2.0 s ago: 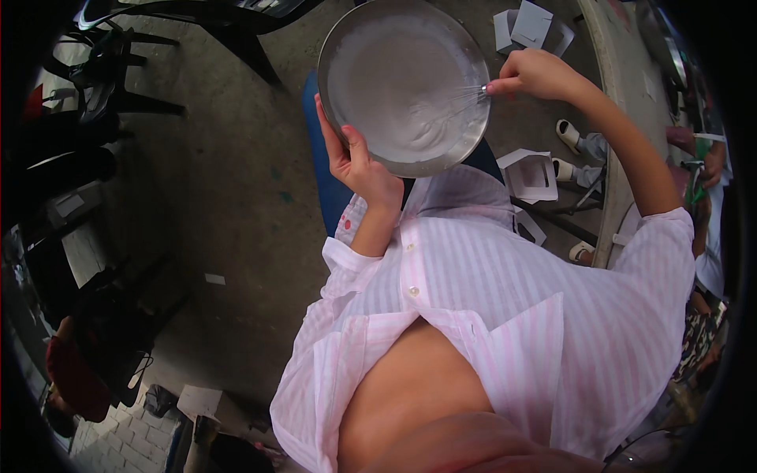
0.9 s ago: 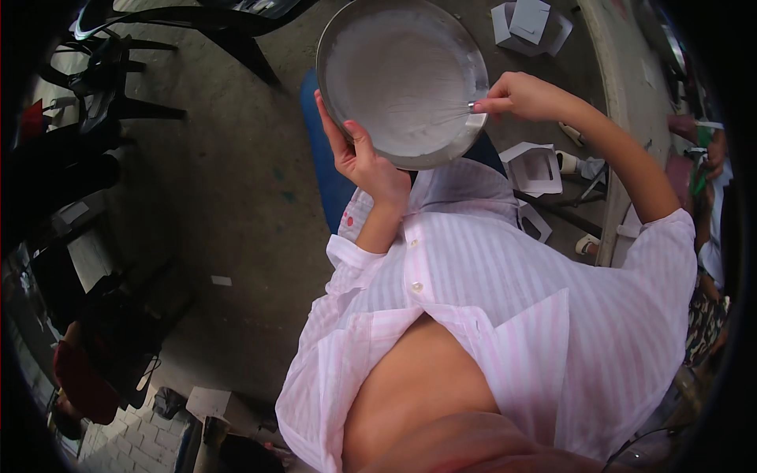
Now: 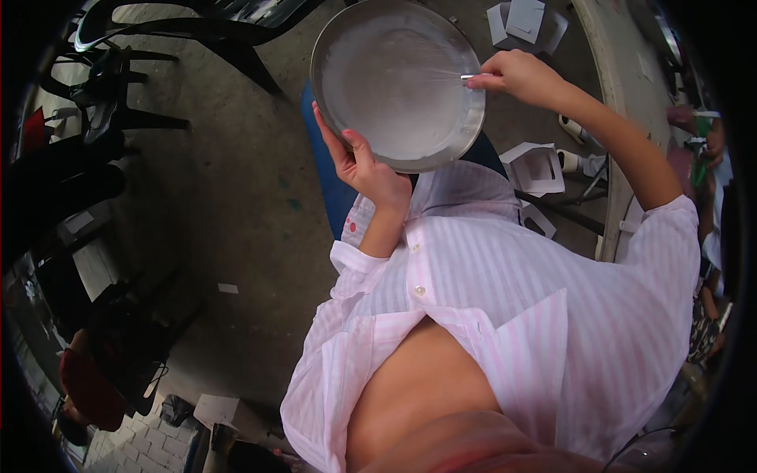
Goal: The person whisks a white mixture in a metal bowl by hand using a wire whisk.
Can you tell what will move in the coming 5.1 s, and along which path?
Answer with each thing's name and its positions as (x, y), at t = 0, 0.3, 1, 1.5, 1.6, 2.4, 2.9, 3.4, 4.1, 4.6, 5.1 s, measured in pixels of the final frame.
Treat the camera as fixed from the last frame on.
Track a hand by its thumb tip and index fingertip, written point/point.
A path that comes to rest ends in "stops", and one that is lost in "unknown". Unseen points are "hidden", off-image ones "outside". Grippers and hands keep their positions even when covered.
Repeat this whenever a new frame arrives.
wire whisk: (453, 78) (461, 110) (449, 111) (470, 101) (459, 58) (454, 119) (458, 115) (449, 109) (455, 57) (457, 50) (464, 53)
right hand: (472, 101)/(510, 106) (470, 76)/(504, 82) (463, 79)/(495, 82) (489, 98)/(521, 108) (467, 87)/(496, 97) (465, 100)/(495, 108) (470, 79)/(501, 91) (460, 80)/(488, 88) (466, 64)/(495, 68) (471, 66)/(503, 73) (483, 75)/(518, 82)

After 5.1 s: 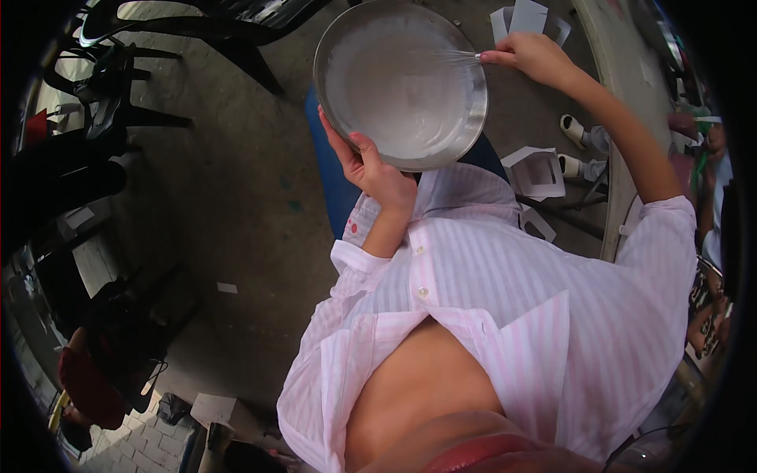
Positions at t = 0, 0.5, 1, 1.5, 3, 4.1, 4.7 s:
wire whisk: (466, 57) (468, 62) (468, 68) (467, 56) (466, 55) (461, 81) (476, 83)
right hand: (485, 79)/(519, 86) (480, 66)/(512, 73) (482, 75)/(519, 87) (479, 72)/(512, 85) (480, 67)/(516, 74) (467, 81)/(514, 98) (486, 64)/(525, 79)

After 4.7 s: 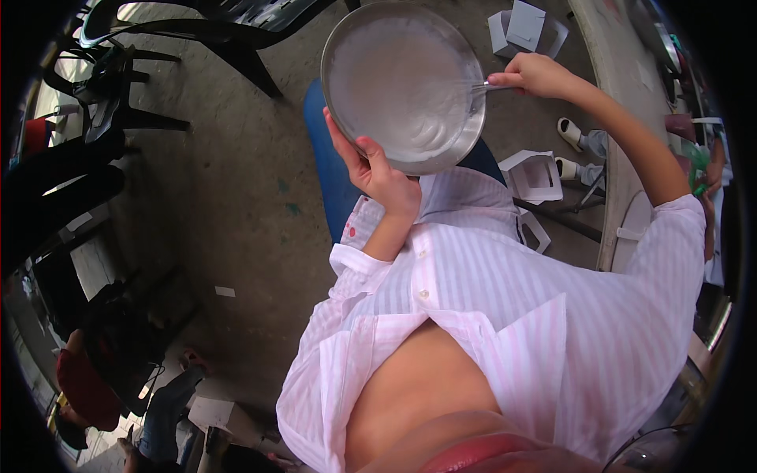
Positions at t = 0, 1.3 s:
wire whisk: (474, 88) (478, 69)
right hand: (484, 69)/(523, 83) (482, 90)/(517, 103)

